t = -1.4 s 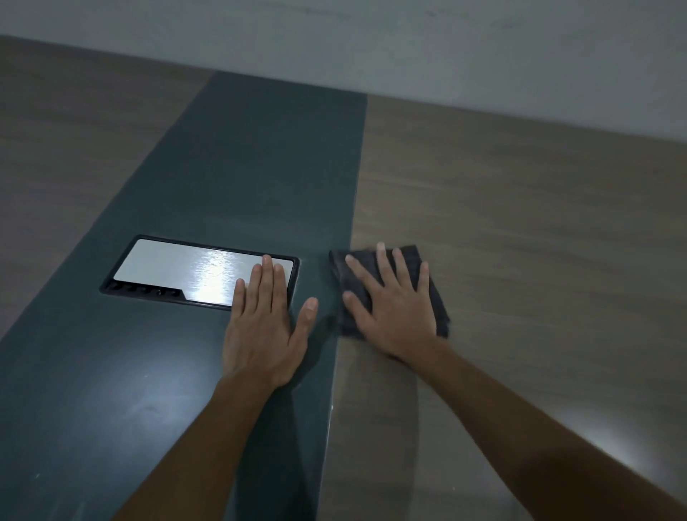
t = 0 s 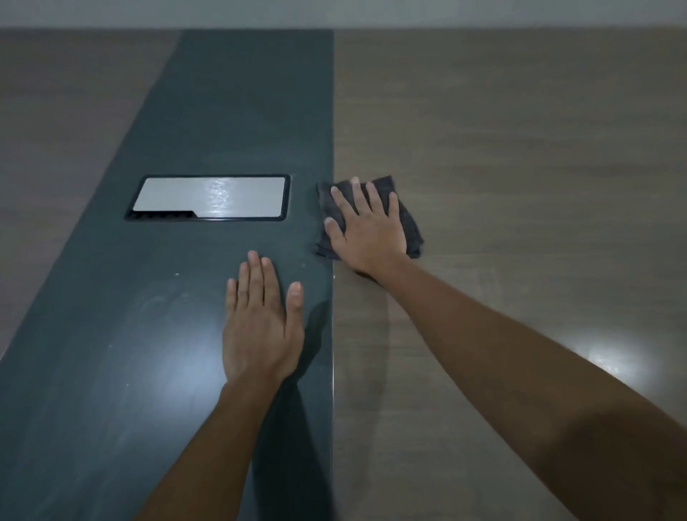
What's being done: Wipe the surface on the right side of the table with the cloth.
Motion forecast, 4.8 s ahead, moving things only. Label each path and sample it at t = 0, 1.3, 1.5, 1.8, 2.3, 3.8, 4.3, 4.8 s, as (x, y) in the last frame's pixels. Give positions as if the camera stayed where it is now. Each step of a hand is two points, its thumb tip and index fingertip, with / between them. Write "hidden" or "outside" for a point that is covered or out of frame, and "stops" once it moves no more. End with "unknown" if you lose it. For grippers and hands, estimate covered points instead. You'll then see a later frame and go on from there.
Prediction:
dark grey cloth: (367, 219) (409, 381) (472, 375) (509, 297) (413, 346) (372, 476) outside outside
left hand: (292, 289)/(261, 258) (315, 342)/(280, 302) (320, 341)/(282, 299) (317, 339)/(282, 298) (301, 385)/(276, 339) outside/(232, 454) (301, 500)/(268, 435) (316, 490)/(279, 426)
right hand: (333, 223)/(340, 193) (367, 395)/(361, 343) (437, 387)/(422, 338) (465, 292)/(466, 255) (367, 347)/(377, 300) (316, 496)/(338, 428) outside outside

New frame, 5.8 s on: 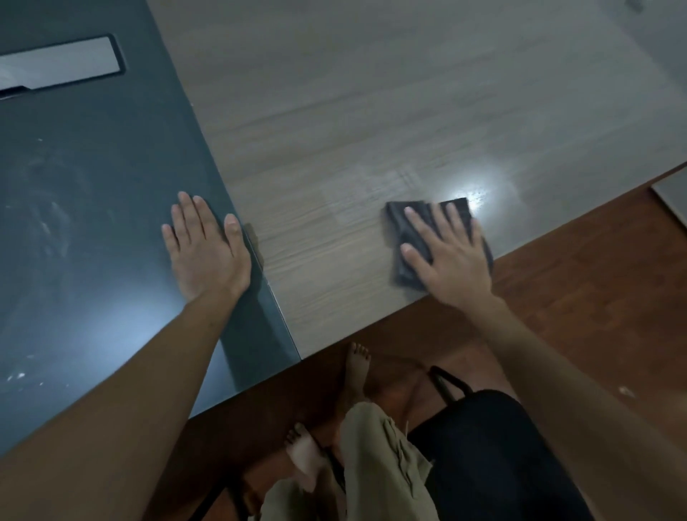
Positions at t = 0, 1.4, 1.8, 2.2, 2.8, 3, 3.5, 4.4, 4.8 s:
dark grey cloth: (438, 243) (414, 191) (330, 227) (422, 205) (327, 192) (295, 200) (236, 123) (255, 171) (291, 264)
left hand: (227, 219)/(192, 199) (225, 213)/(188, 190) (230, 210)/(193, 189) (237, 188)/(199, 169) (202, 186)/(171, 165) (163, 180)/(133, 158) (146, 135)/(114, 113) (161, 177)/(134, 153) (185, 229)/(158, 201)
right hand: (409, 243)/(416, 209) (372, 185)/(384, 154) (301, 234)/(303, 195) (393, 195)/(398, 163) (280, 191)/(289, 157) (246, 198)/(254, 164) (185, 117)/(191, 84) (208, 177)/(212, 145) (246, 276)/(250, 236)

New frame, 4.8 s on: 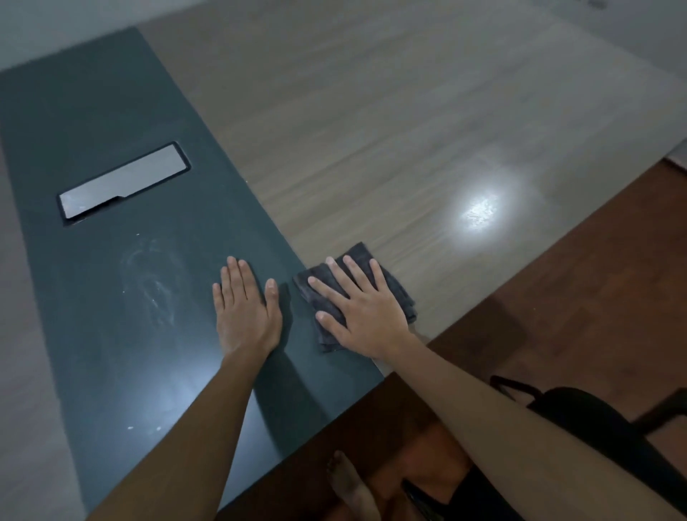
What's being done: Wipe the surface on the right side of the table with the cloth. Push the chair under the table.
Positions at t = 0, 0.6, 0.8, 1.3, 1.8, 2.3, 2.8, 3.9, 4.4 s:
dark grey cloth: (353, 298) (367, 323) stops
black mesh-back chair: (585, 440) (585, 440) (585, 440) (585, 440) (585, 440) (585, 440) outside outside (655, 454)
left hand: (268, 283)/(239, 265) (314, 323)/(275, 294) (385, 347)/(337, 303) (629, 417)/(563, 339) outside outside outside outside outside
right hand: (323, 314)/(318, 280) (379, 344)/(384, 299) (457, 366)/(466, 321) outside outside unknown

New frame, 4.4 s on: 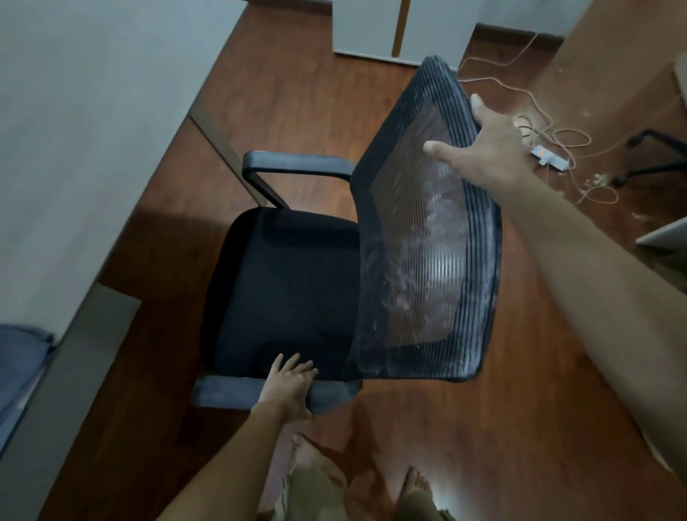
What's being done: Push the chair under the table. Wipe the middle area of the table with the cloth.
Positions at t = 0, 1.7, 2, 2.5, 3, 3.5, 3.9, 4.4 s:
black mesh-back chair: (360, 269) hidden (269, 214) (242, 198) (213, 193) (223, 190) (222, 205) (222, 205)

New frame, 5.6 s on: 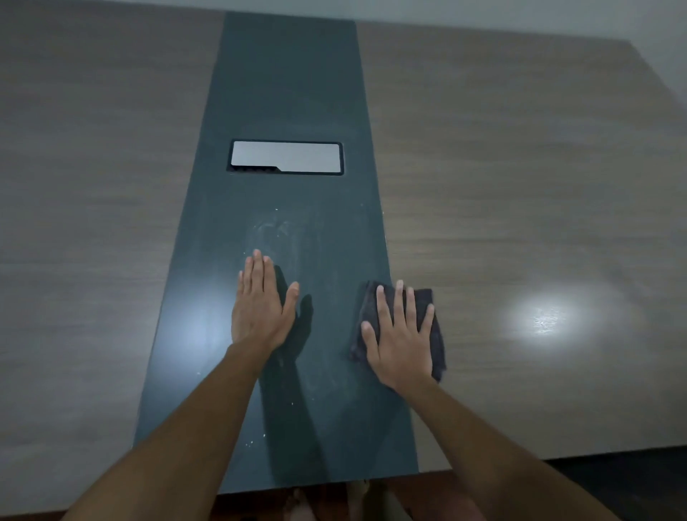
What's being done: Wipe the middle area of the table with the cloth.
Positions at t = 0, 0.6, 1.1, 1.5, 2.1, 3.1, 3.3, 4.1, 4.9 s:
dark grey cloth: (399, 329) (378, 190) (377, 242) (383, 355) (342, 345) (277, 182) (252, 197) (315, 219) (317, 341)
left hand: (291, 282)/(260, 255) (257, 203)/(230, 189) (244, 227)/(215, 212) (198, 321)/(165, 296) (188, 323)/(162, 295) (201, 214)/(180, 195) (191, 225)/(171, 207) (174, 269)/(152, 244) (164, 343)/(145, 309)
right hand: (368, 320)/(385, 289) (356, 182)/(371, 161) (353, 237)/(366, 213) (355, 354)/(368, 318) (312, 344)/(330, 309) (254, 177)/(267, 153) (225, 198)/(234, 171) (291, 215)/(304, 190) (284, 345)/(295, 306)

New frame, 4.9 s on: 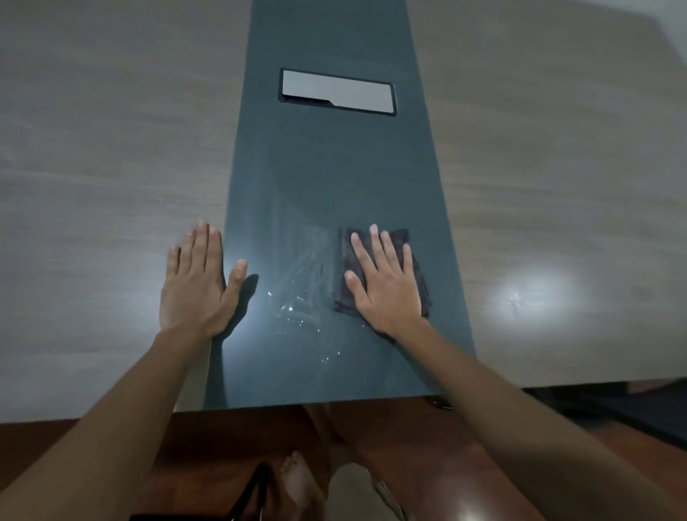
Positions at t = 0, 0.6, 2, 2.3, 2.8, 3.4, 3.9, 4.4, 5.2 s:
dark grey cloth: (381, 273) (359, 345) (452, 360) (351, 368) (264, 360) (275, 231) (289, 133) (280, 110) (252, 340)
left hand: (239, 261)/(210, 229) (236, 286)/(207, 252) (211, 298)/(182, 263) (189, 292)/(171, 257) (170, 267)/(151, 235) (176, 233)/(153, 204) (196, 165)/(175, 140) (202, 142)/(183, 120) (153, 330)/(125, 295)
right hand: (352, 274)/(359, 239) (327, 350)/(332, 307) (418, 358)/(431, 319) (304, 371)/(326, 325) (213, 359)/(245, 310) (230, 228)/(261, 195) (249, 126)/(273, 103) (246, 106)/(262, 85) (204, 360)/(216, 308)

